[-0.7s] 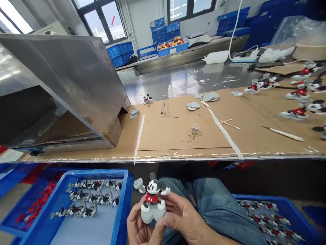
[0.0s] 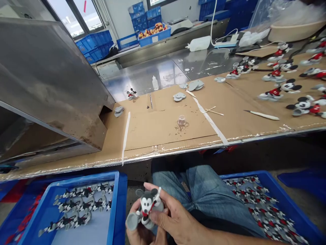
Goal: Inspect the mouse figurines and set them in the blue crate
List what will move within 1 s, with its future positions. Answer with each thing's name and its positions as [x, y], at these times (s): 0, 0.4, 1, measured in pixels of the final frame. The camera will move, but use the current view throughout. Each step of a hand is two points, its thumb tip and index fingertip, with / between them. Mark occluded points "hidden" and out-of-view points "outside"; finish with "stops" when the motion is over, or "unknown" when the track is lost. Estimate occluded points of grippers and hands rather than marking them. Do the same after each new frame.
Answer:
mouse figurine on gray base: [148, 208] [147, 206] [149, 198]
left hand: [159, 211]/[140, 208] [159, 207]/[140, 202] [168, 210]/[169, 209]
right hand: [150, 213]/[143, 187] [156, 214]/[147, 185] [163, 204]/[156, 201]

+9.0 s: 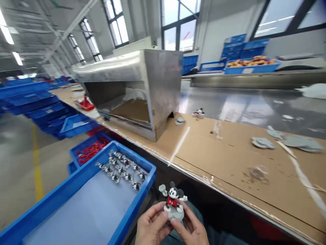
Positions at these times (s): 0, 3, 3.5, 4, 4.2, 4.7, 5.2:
mouse figurine on gray base: [173, 203] [120, 187] stops
mouse figurine on gray base: [115, 178] [112, 180] [105, 187] [108, 198] [131, 200] [150, 199] [148, 200]
left hand: [169, 208]/[167, 203] [113, 175]/[113, 172] [105, 181]/[104, 181] [101, 186]/[105, 187] [124, 185]/[127, 187] [154, 192]/[154, 172] [152, 191]/[154, 177]

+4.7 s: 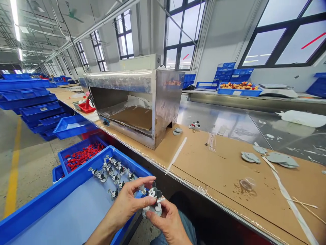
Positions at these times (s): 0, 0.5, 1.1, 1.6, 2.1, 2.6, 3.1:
mouse figurine on gray base: [152, 202] [151, 203] [155, 194] [152, 194] [151, 197] [148, 195] [147, 198]
left hand: [154, 198]/[155, 178] [153, 196]/[154, 183] [145, 196]/[146, 191] [144, 196]/[143, 190] [143, 203]/[148, 208] [144, 209]/[143, 206] [136, 209]/[138, 209]
right hand: [145, 211]/[146, 204] [144, 213]/[145, 206] [150, 211]/[149, 197] [147, 211]/[148, 194] [143, 213]/[146, 201] [143, 211]/[141, 197] [145, 206]/[139, 197]

